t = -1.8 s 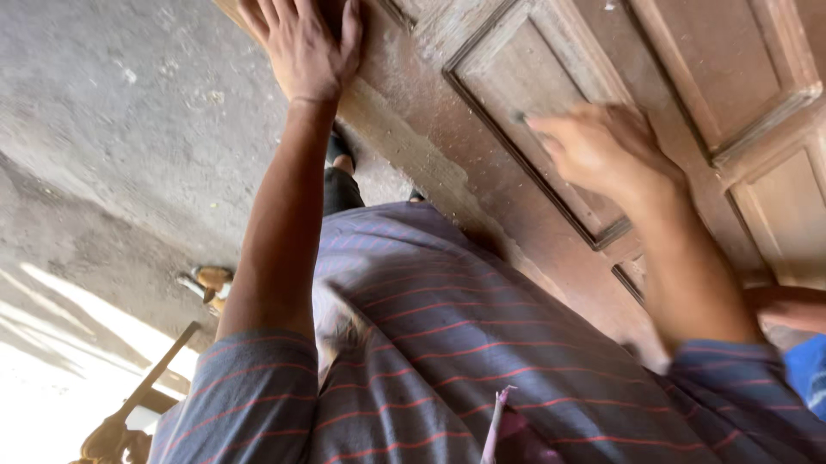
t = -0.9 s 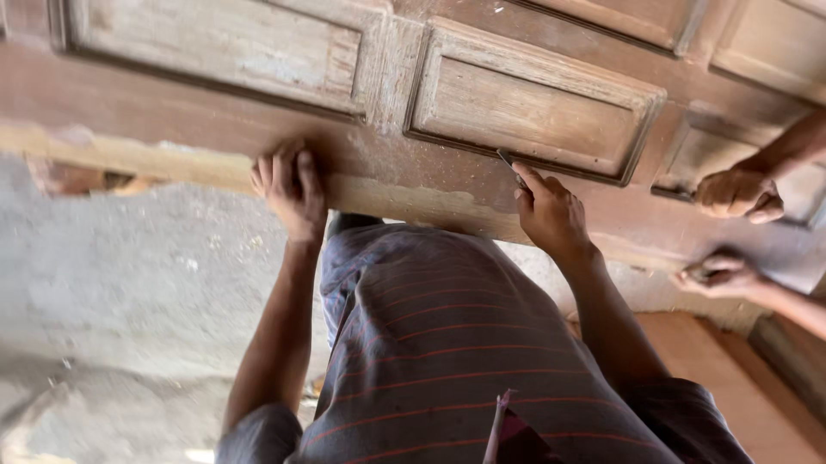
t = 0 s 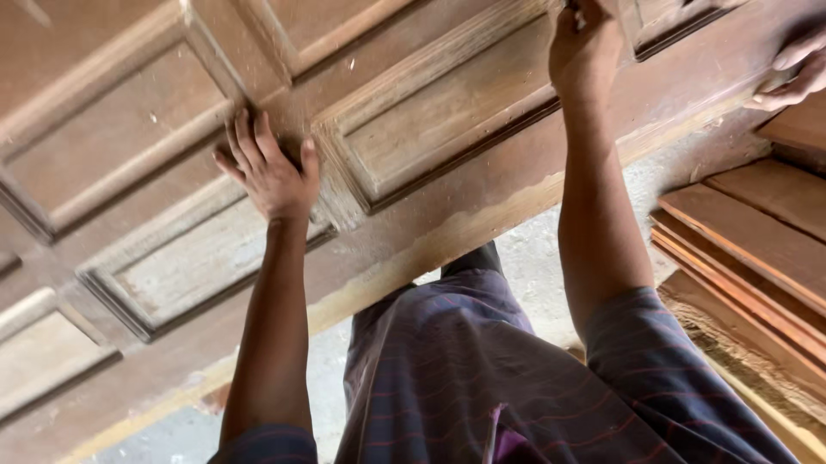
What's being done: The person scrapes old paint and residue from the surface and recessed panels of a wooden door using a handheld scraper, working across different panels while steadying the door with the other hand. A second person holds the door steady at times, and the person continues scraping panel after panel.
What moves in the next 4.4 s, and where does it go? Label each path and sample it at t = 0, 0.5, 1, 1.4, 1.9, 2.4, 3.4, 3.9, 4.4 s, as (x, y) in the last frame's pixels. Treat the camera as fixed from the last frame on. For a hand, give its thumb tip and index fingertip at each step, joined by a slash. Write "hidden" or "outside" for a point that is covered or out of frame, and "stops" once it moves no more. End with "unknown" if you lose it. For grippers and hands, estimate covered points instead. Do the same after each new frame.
wooden-handled scraper: (577, 15) (565, 47) (562, 47) (559, 46) hidden hidden (645, 19) outside outside
left hand: (310, 135)/(260, 110) (315, 133)/(267, 109) (327, 132)/(277, 106) (331, 129)/(278, 102) (333, 131)/(276, 104) (330, 133)/(274, 106) (318, 128)/(264, 102) (322, 75)/(249, 75) (287, 103)/(247, 86)
right hand: (565, 11)/outside (550, 45)/(550, 40) (533, 52)/(535, 48) (520, 53)/(521, 52) (544, 37)/(545, 37) (522, 55)/(524, 44) (610, 9)/(631, 3) outside outside

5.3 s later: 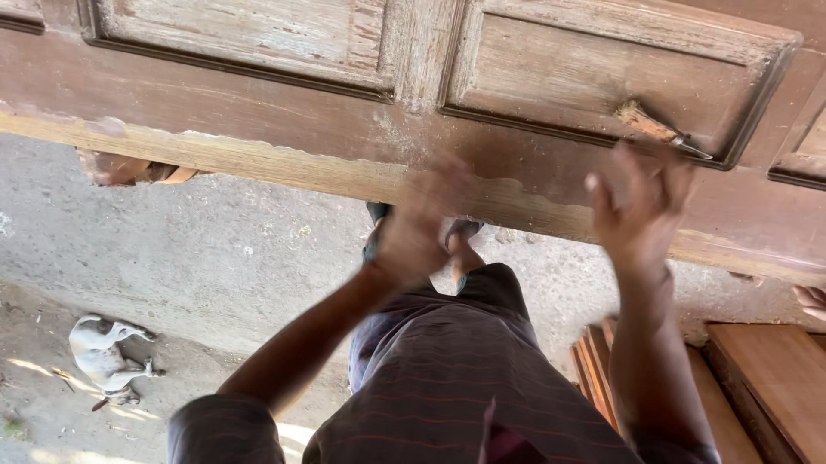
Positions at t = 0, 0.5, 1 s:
wooden-handled scraper: (658, 130) (737, 152) outside
left hand: (470, 235)/(459, 172) (443, 29)/outside (558, 2)/outside
right hand: (580, 174)/(603, 154) (716, 121)/(737, 111) outside

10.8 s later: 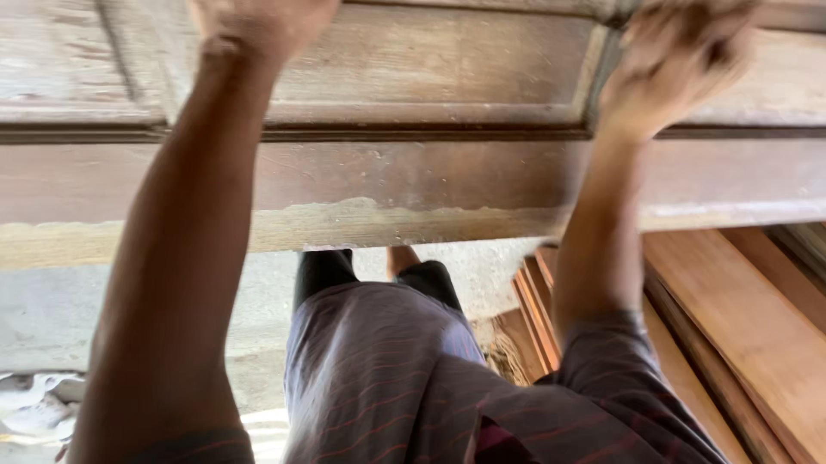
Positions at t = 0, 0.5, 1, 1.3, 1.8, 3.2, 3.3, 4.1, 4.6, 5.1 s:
wooden-handled scraper: (690, 46) (608, 173) (597, 187) (602, 176) (540, 237) (617, 136) (604, 139) (625, 129) (622, 131) (564, 115)
left hand: outside/(289, 1) outside unknown
right hand: (694, 27)/(671, 44) (609, 119)/(611, 130) (581, 158)/(600, 151) (576, 153)/(593, 150) (508, 201)/(518, 203) (588, 112)/(592, 107) (583, 111)/(585, 105) (584, 99)/(585, 96) (593, 101)/(591, 94) (559, 99)/(546, 88)

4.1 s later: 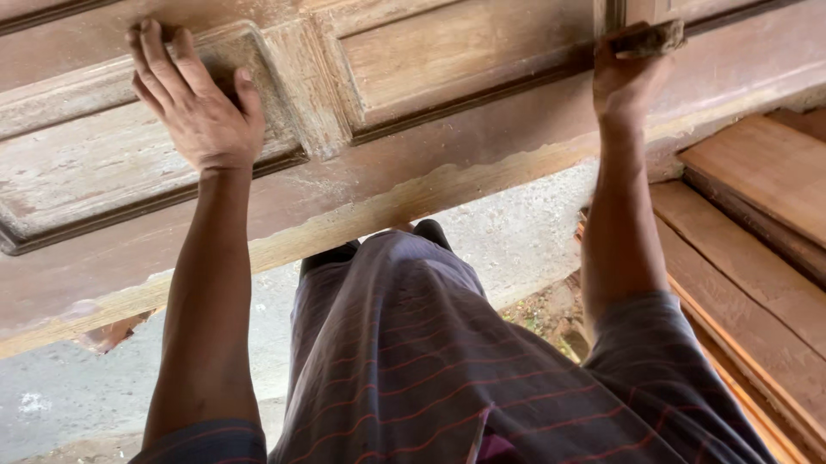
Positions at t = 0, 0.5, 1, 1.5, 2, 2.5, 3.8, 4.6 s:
wooden-handled scraper: (645, 41) (643, 44) (587, 48) (530, 63) (523, 69) (503, 86) (647, 30) (436, 107)
right hand: (600, 29)/(600, 28) (609, 28)/(605, 24) (579, 36)/(565, 32) (550, 47)/(535, 46) (533, 54)/(517, 55) (516, 63)/(500, 68) (617, 13)/(597, 22) (453, 91)/(450, 87)

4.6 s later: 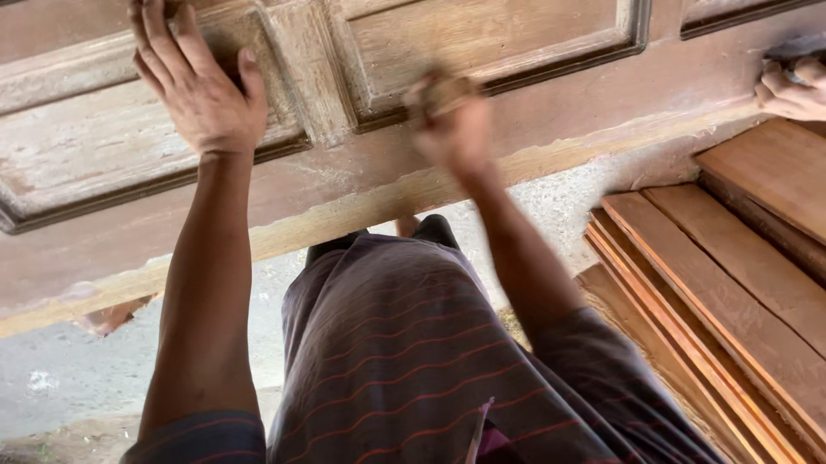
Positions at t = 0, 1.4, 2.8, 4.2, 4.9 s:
wooden-handled scraper: (445, 97) (434, 105) (554, 71) (487, 85) (617, 24)
right hand: (463, 80)/(461, 76) (445, 91)/(449, 82) (555, 47)/(559, 41) (476, 73)/(480, 64) (574, 20)/(584, 12)

